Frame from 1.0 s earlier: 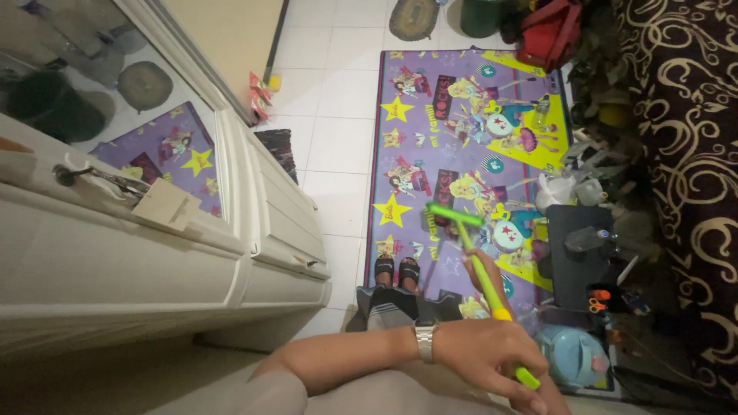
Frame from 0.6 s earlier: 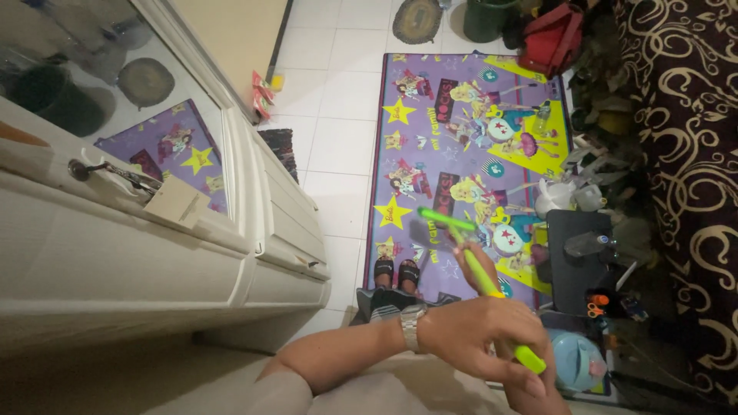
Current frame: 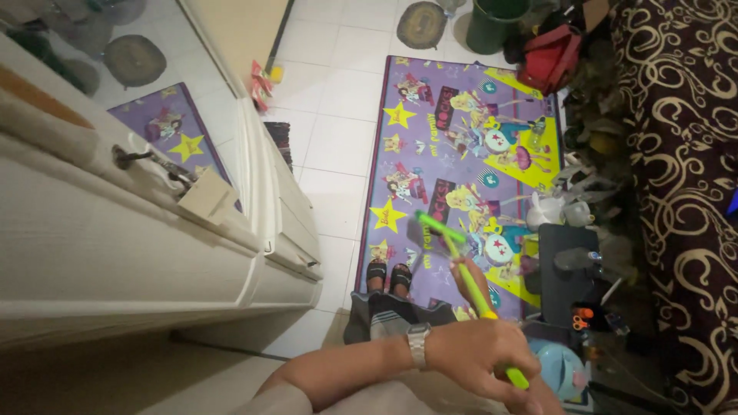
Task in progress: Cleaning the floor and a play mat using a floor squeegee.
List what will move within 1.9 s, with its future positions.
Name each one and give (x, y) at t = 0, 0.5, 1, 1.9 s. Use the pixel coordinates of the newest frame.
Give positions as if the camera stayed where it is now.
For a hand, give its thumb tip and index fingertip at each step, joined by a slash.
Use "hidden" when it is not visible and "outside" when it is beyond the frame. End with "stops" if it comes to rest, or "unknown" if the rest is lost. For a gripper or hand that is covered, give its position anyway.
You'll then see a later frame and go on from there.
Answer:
green and yellow floor squeegee: (473, 288) (444, 268) (438, 267) (399, 276)
left hand: (524, 401)/(509, 384) (506, 402)/(499, 374) (491, 394)/(477, 372) (456, 401)/(446, 373)
right hand: (451, 271)/(456, 262) (419, 249)/(424, 247) (414, 246)/(418, 237) (381, 256)/(381, 250)

